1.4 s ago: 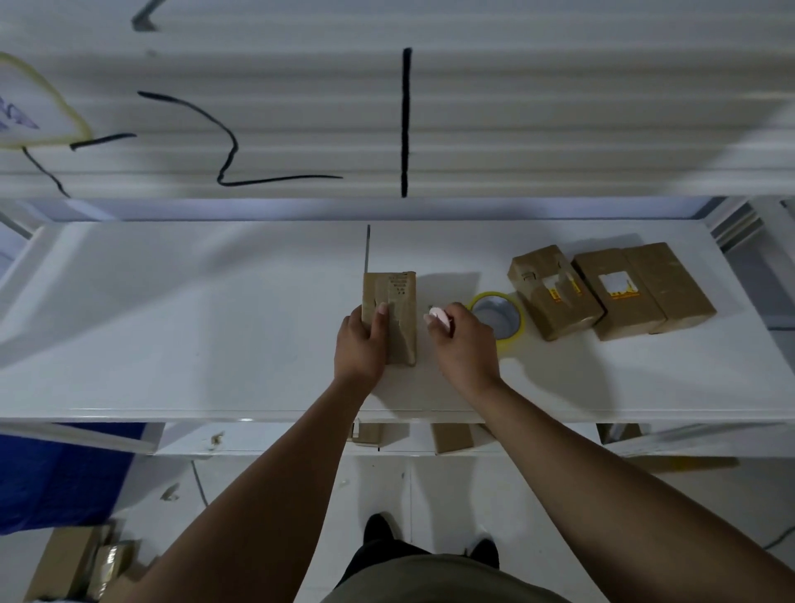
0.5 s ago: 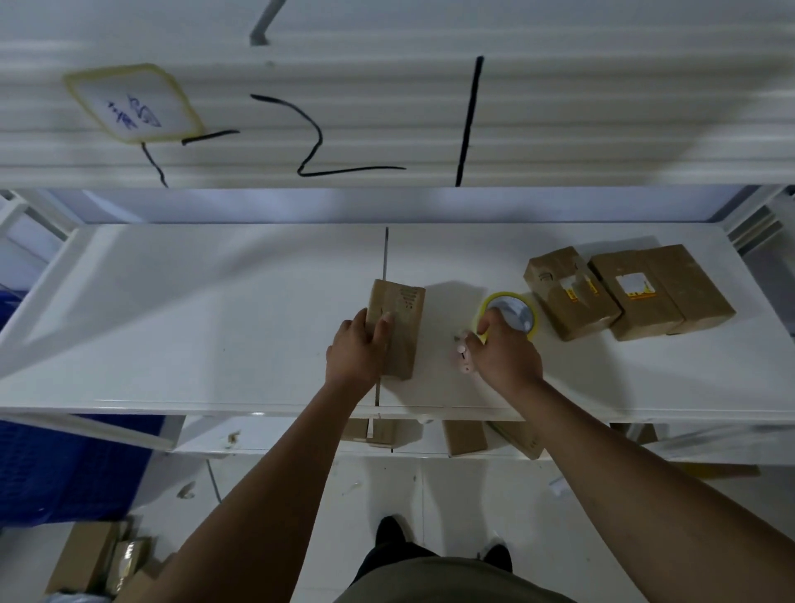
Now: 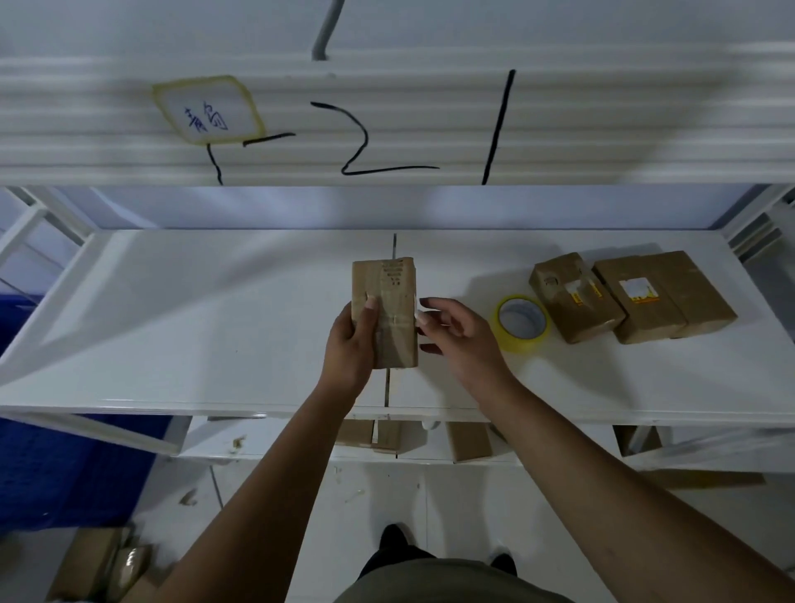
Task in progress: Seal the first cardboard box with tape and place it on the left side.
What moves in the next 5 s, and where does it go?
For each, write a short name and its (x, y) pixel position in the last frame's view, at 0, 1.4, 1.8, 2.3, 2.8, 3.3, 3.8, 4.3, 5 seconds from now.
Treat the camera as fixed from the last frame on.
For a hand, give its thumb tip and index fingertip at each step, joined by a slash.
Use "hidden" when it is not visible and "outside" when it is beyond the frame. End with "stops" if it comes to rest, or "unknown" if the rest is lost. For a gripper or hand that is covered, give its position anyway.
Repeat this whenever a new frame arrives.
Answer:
small cardboard box with printed label marked 4-2: (386, 312) (426, 336) (463, 356) (401, 358) (283, 353) (156, 298) (119, 279) (114, 269) (127, 264)
left hand: (369, 300)/(387, 306) (406, 322)/(407, 318) (470, 397)/(440, 356) (356, 403)/(403, 386) (228, 390)/(253, 379) (89, 323)/(108, 319) (48, 297)/(72, 295) (57, 288)/(73, 282) (101, 301)/(112, 294)
right hand: (419, 317)/(420, 305) (444, 336)/(443, 338) (485, 369)/(488, 363) (438, 405)/(435, 374) (271, 399)/(292, 351) (110, 319)/(135, 295) (83, 296)/(112, 278) (82, 280)/(100, 271) (113, 283)/(141, 269)

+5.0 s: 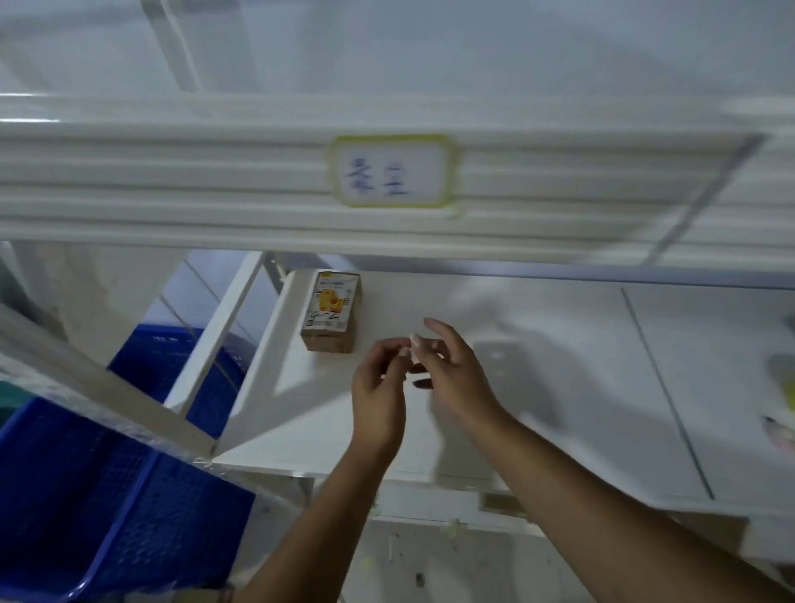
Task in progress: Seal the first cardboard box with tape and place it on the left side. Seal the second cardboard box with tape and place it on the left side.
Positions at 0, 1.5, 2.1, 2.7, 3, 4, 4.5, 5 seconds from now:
yellow roll of clear tape: (790, 393) (790, 393) (790, 393) (790, 393) (790, 393) (790, 393) outside outside
left hand: (407, 359)/(422, 352) outside outside outside outside (780, 411)/(762, 389) (769, 392)/(772, 390) outside
right hand: (421, 339)/(428, 322) outside outside outside outside outside outside outside

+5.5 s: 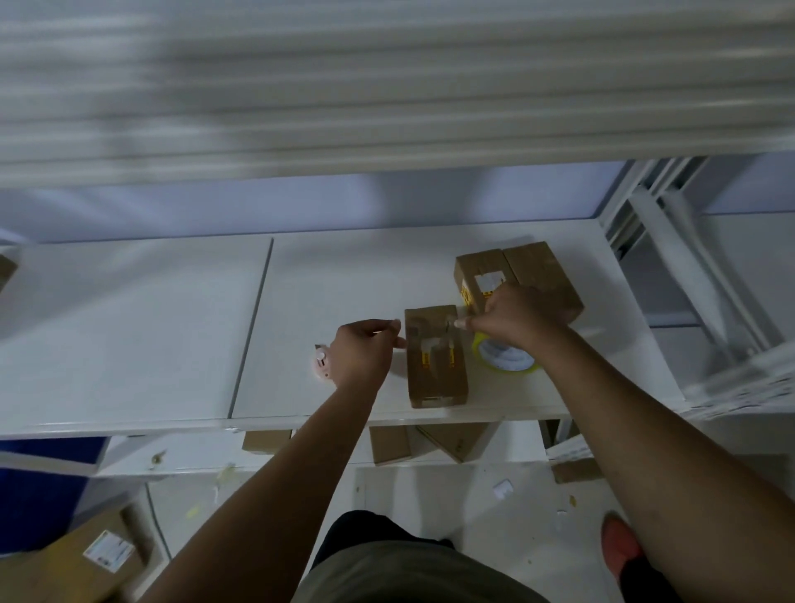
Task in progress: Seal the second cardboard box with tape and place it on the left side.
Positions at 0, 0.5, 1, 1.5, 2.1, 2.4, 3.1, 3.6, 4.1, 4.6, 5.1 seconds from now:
cardboard box with torn label and fragile sticker: (436, 356) (436, 356) (428, 349) (333, 341) (283, 335) (288, 350) (289, 349) (288, 347) (269, 356) (275, 350) (277, 356)
yellow roll of clear tape: (506, 346) (495, 345) (496, 348) (440, 332) (398, 325) (394, 335) stops
small pink box cutter: (322, 362) (322, 362) (322, 362) (322, 362) (322, 362) (322, 362) (338, 363) (326, 357) (324, 355) hidden hidden
left hand: (393, 317)/(399, 323) (398, 333)/(392, 327) (426, 322)/(417, 333) (313, 311)/(328, 330) (270, 299)/(276, 316) (266, 316)/(276, 328) (261, 319)/(279, 331) (257, 318)/(278, 333) (239, 325)/(261, 334) (225, 340)/(249, 329) (247, 319)/(252, 325)
right hand: (458, 322)/(499, 328) (454, 320)/(492, 326) (456, 321)/(492, 333) (403, 313)/(440, 323) (356, 337)/(381, 331) (338, 363)/(353, 359) (340, 361)/(350, 361) (320, 357)/(322, 360) (309, 343)/(316, 349) (295, 312)/(279, 317) (264, 325)/(278, 326)

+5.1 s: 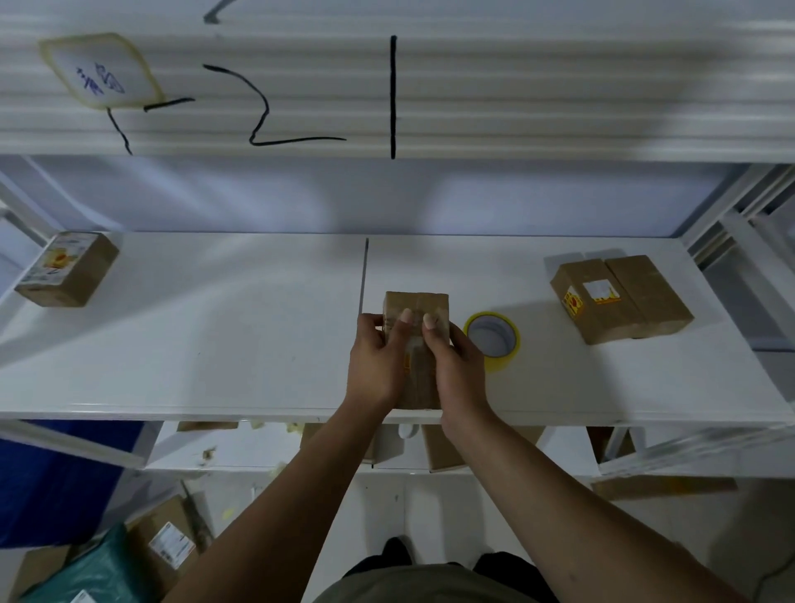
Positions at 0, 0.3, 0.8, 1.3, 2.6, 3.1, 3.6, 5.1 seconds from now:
cardboard box with torn label and fragile sticker: (416, 349) (416, 354) (402, 349) (394, 343) (394, 343) (394, 343) (394, 343) (449, 329)
yellow roll of clear tape: (491, 338) (491, 338) (488, 341) (487, 343) (459, 323) (457, 325) (445, 327) (510, 326)
left hand: (402, 310)/(394, 318) (399, 324)/(405, 329) (387, 320)/(371, 333) (451, 349)/(450, 336) (353, 302)/(362, 307) (345, 310)/(346, 317) (352, 325)/(362, 341) (485, 295)/(461, 299)
right hand: (424, 316)/(421, 320) (424, 321)/(427, 324) (495, 344)/(491, 327) (488, 375)/(486, 348) (432, 301)/(473, 308) (419, 302)/(453, 307) (422, 306)/(441, 309) (486, 305)/(522, 320)

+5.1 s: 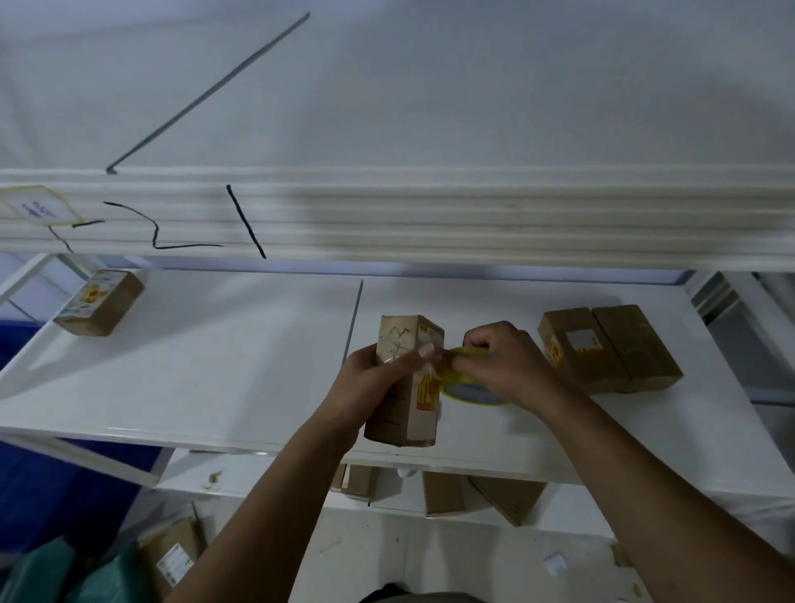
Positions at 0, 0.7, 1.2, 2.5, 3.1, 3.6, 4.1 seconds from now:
cardboard box with torn label and fragile sticker: (405, 379) (391, 377) (387, 376) stops
yellow roll of clear tape: (475, 377) (472, 368) (449, 368) (479, 356) (466, 358) (458, 357) (458, 357)
small pink box cutter: (425, 416) (425, 416) (425, 416) (425, 416) (425, 416) (426, 405) (421, 374)
left hand: (426, 352)/(416, 351) (369, 338)/(399, 352) (391, 335)/(387, 336) (366, 339)/(384, 357) (371, 335)/(366, 352) (371, 337)/(365, 351) (366, 338)/(363, 355)
right hand: (441, 358)/(477, 373) (430, 337)/(478, 362) (441, 345)/(458, 372) (453, 344)/(492, 358) (454, 389)/(468, 369) (421, 404)/(439, 408) (419, 385)/(424, 390)

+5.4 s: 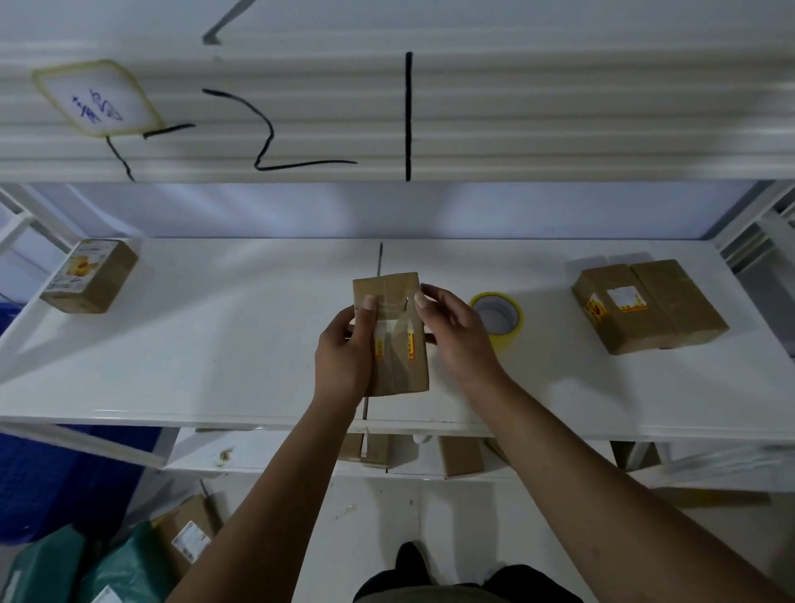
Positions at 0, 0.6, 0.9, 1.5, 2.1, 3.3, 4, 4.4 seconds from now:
cardboard box with torn label and fragile sticker: (391, 334) (460, 349) (481, 370) (498, 413) (361, 425) (109, 313) (90, 284) (120, 283)
left hand: (366, 299)/(380, 312) (433, 308)/(433, 315) (435, 315)/(450, 330) (471, 373)/(475, 357) (337, 375)/(369, 379) (67, 339)/(93, 340) (46, 305)/(71, 306) (86, 297)/(98, 304)
right hand: (417, 297)/(412, 290) (496, 305)/(484, 317) (522, 332)/(509, 347) (522, 377)/(519, 357) (380, 390)/(365, 366) (96, 332)/(142, 300) (75, 293)/(105, 287) (124, 297)/(138, 293)

